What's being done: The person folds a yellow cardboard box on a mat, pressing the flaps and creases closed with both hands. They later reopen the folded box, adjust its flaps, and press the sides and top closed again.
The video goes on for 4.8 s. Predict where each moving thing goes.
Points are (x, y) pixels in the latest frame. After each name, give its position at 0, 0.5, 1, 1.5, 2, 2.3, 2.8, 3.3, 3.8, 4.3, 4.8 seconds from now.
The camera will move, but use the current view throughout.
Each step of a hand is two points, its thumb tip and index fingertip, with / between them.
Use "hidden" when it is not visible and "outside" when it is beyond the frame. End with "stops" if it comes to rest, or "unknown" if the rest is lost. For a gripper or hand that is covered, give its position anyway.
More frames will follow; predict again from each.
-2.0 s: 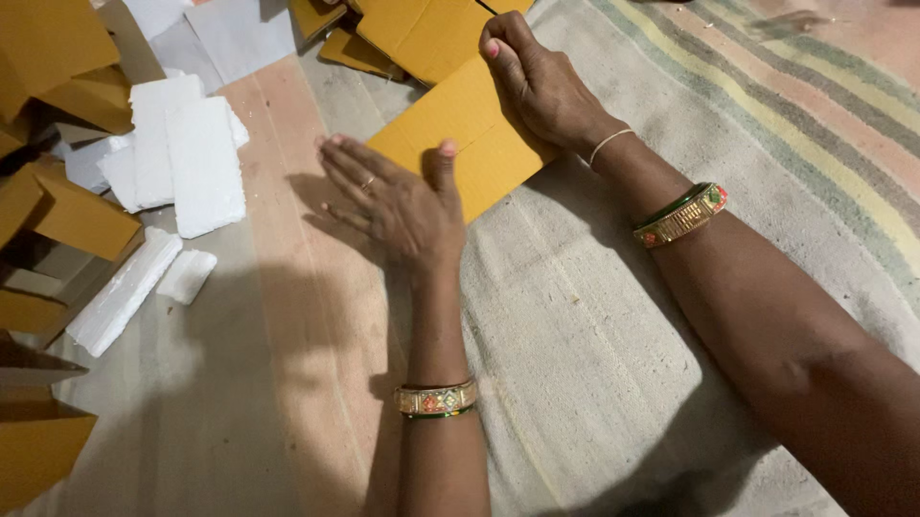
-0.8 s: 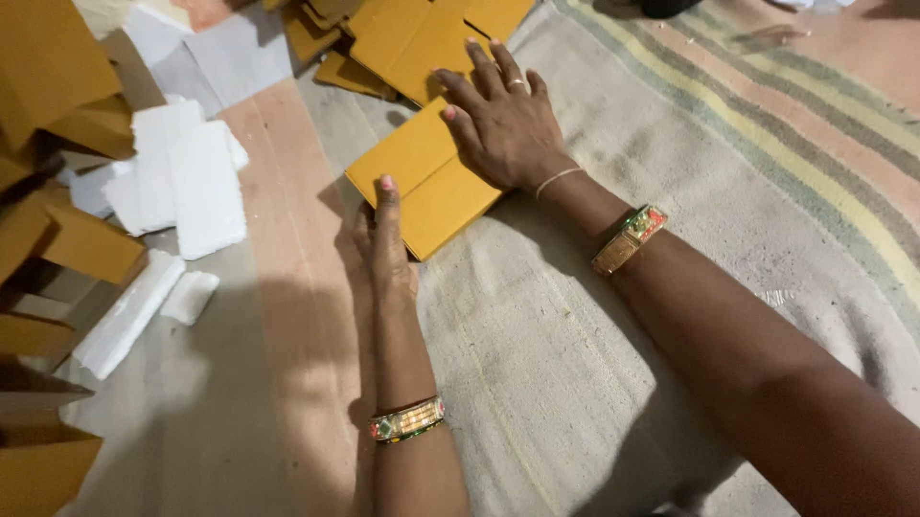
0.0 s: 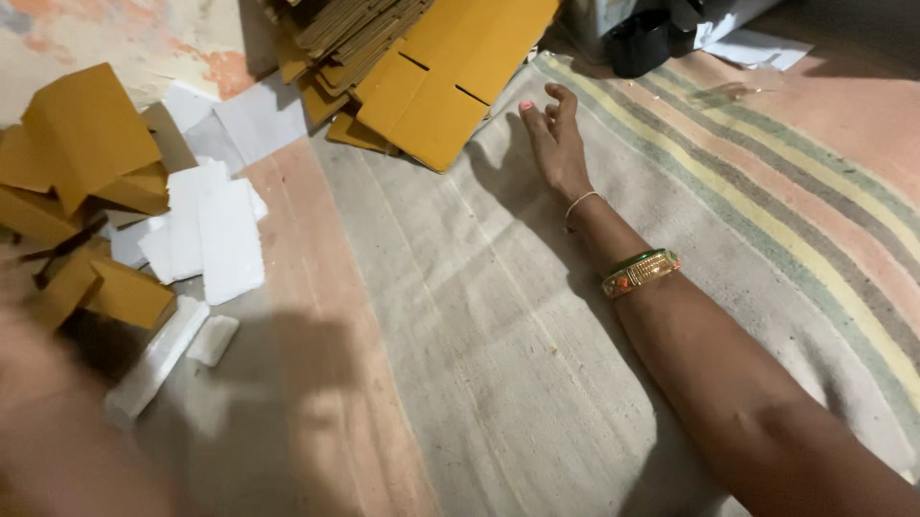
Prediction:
yellow cardboard box: (457, 69) (454, 70) (457, 86) (436, 147) (459, 169) (467, 183) (462, 189) (468, 189) (476, 192) (473, 195) (483, 200)
left hand: (34, 272)/(6, 255) (412, 154)/(407, 154) (410, 167)/(404, 157) (340, 239)/(352, 222) (363, 237)/(342, 212) (334, 239)/(339, 201) (375, 262)/(333, 174) (416, 238)/(409, 195) (408, 223)/(409, 197) (416, 222)/(332, 181) (408, 223)/(408, 231)
right hand: (525, 100)/(550, 82) (535, 83)/(548, 84) (523, 89)/(541, 77) (595, 35)/(589, 17) (595, 46)/(558, 85) (600, 52)/(565, 85) (567, 87)/(515, 132) (560, 99)/(517, 143) (538, 114)/(530, 131) (550, 135)/(519, 36) (530, 108)/(524, 118)

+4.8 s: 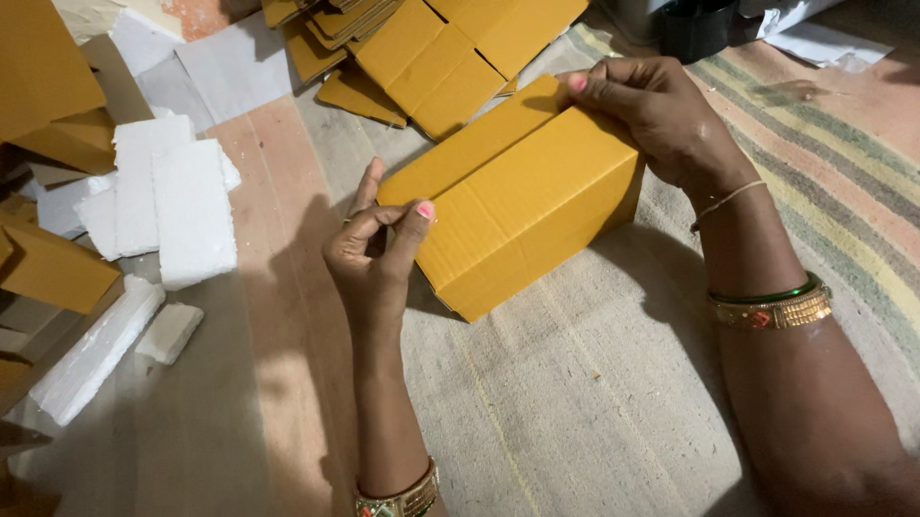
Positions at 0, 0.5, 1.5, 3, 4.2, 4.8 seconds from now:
yellow cardboard box: (510, 190) (500, 194) (504, 193) (555, 197) (551, 213) (559, 217)
left hand: (420, 210)/(419, 219) (415, 214)/(386, 174) (413, 210)/(416, 196) (572, 312)/(568, 265) (533, 263)/(514, 233) (530, 269)/(506, 253)
right hand: (574, 87)/(564, 98) (536, 118)/(547, 100) (569, 112)/(571, 68) (629, 97)/(605, 86) (557, 124)/(595, 123) (601, 73)/(592, 111)

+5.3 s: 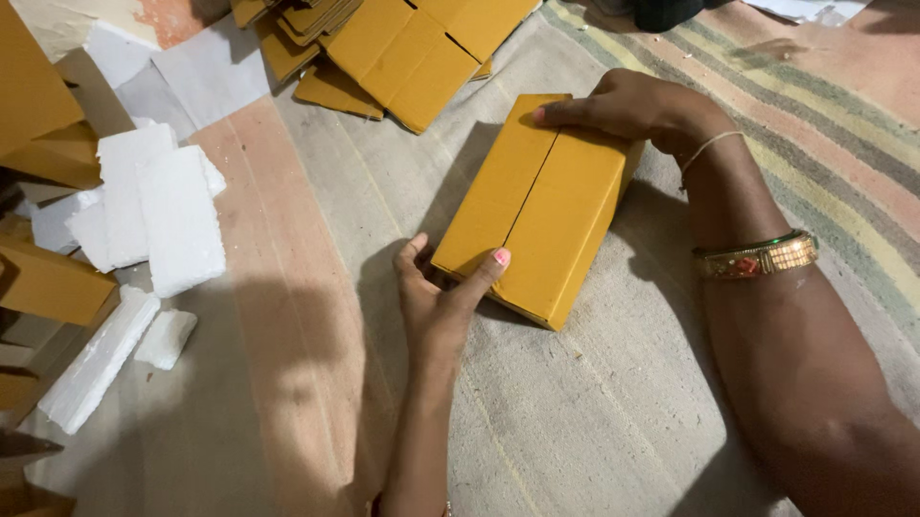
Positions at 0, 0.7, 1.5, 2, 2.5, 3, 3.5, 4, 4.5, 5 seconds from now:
yellow cardboard box: (535, 204) (475, 174) (468, 170) (470, 167) (470, 175) (476, 166) (472, 167) (468, 171) (453, 178) (448, 188)
left hand: (500, 252)/(443, 235) (432, 234)/(413, 211) (411, 216)/(402, 194) (414, 206)/(406, 189) (423, 207)/(409, 183) (423, 207)/(409, 184) (414, 209)/(402, 188) (414, 213)/(402, 191) (526, 246)/(420, 141) (528, 232)/(448, 131)
right hand: (540, 123)/(581, 131) (524, 84)/(511, 50) (534, 79)/(512, 62) (544, 80)/(521, 50) (491, 86)/(500, 29) (516, 77)/(513, 15) (437, 184)/(385, 149) (532, 76)/(508, 35) (496, 85)/(477, 72) (494, 92)/(467, 91)

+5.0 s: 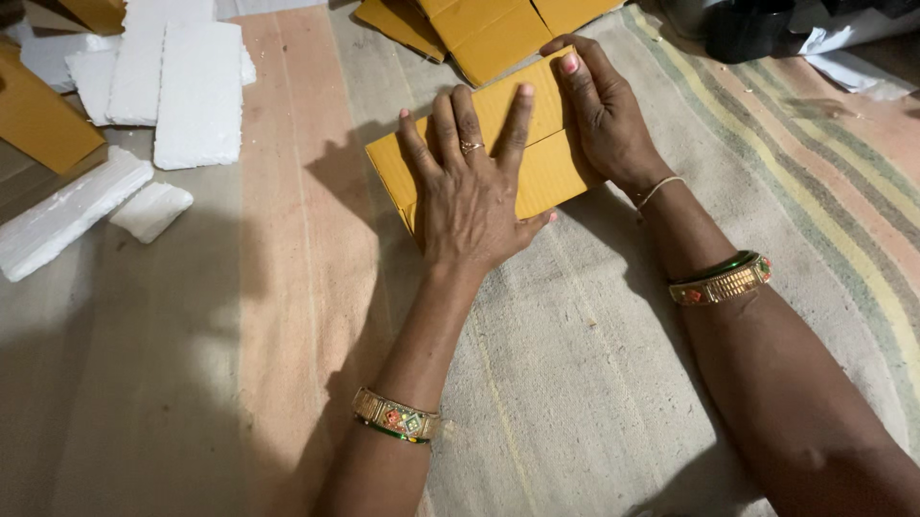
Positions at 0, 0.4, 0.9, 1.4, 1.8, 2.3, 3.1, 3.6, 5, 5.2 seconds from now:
yellow cardboard box: (492, 146) (482, 154) (482, 149) (494, 136) (564, 163) (561, 133) (474, 163) (489, 149) (509, 146) (508, 146)
left hand: (550, 216)/(515, 87) (590, 203)/(553, 110) (475, 144)/(357, 109) (459, 180)/(422, 136) (536, 214)/(559, 198) (491, 191)/(524, 165) (615, 174)/(533, 62) (511, 154)/(398, 116) (485, 185)/(455, 142) (491, 177)/(449, 131)
right hand: (571, 62)/(540, 57) (569, 66)/(545, 60) (565, 66)/(543, 59) (624, 48)/(579, 24) (677, 41)/(599, 72) (634, 60)/(606, 81) (549, 93)/(525, 104) (546, 94)/(532, 116) (636, 43)/(592, 50) (636, 46)/(593, 50)

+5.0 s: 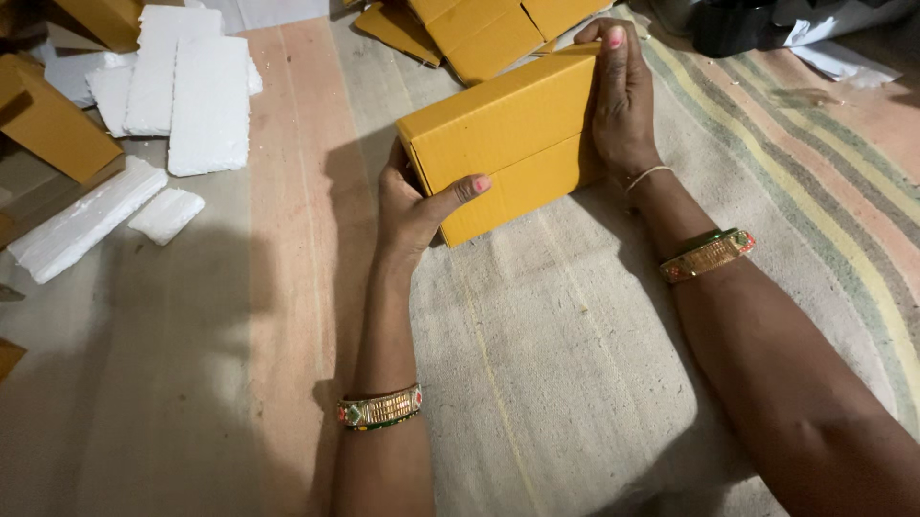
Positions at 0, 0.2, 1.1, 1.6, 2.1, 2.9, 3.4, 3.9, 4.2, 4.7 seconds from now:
left hand: (480, 181)/(451, 142) (485, 173)/(445, 131) (551, 205)/(500, 79) (546, 208)/(489, 80) (547, 205)/(490, 78) (478, 138)/(399, 102) (443, 157)/(427, 134) (460, 171)/(438, 131) stops
right hand: (620, 41)/(581, 49) (621, 43)/(581, 49) (599, 39)/(565, 49) (576, 53)/(556, 49) (571, 55)/(556, 49) (573, 53)/(557, 48) (578, 53)/(560, 49) (585, 51)/(569, 46) (586, 51)/(569, 48) (529, 86)/(528, 55)

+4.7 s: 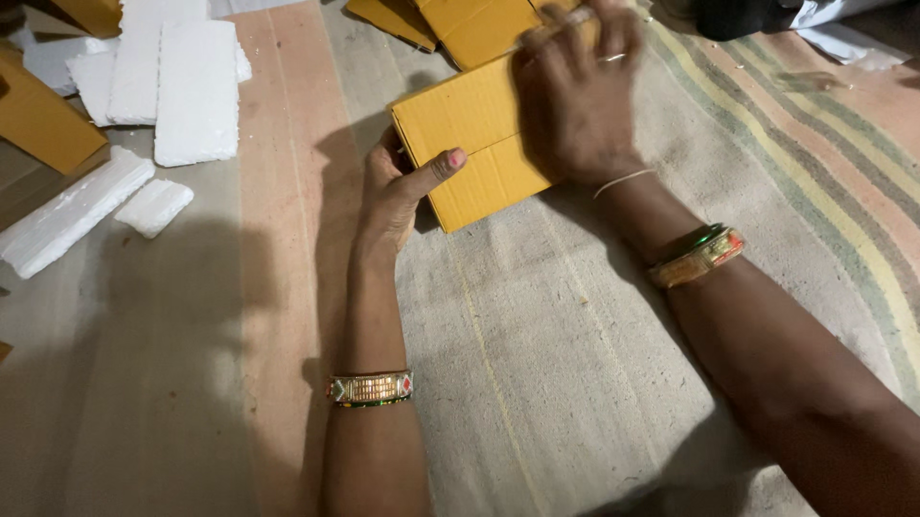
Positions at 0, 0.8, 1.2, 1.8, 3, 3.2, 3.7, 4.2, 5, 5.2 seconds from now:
yellow cardboard box: (500, 129) (512, 129) (518, 124) (491, 128) (480, 146) (471, 148) (522, 127) (542, 120) (540, 122) (533, 124)
left hand: (458, 155)/(440, 118) (476, 165)/(452, 113) (476, 166)/(450, 117) (562, 199)/(518, 59) (446, 116)/(372, 82) (422, 125)/(372, 113) (497, 175)/(474, 137) (492, 185)/(467, 126) (476, 191)/(454, 117) (491, 185)/(463, 131)
right hand: (527, 71)/(526, 38) (568, 34)/(555, 35) (647, 20)/outside (584, 23)/(548, 41) (562, 36)/(534, 52) (564, 37)/(535, 57) (637, 0)/(599, 17) (461, 114)/(447, 112) (457, 135)/(451, 116) (507, 80)/(501, 85)

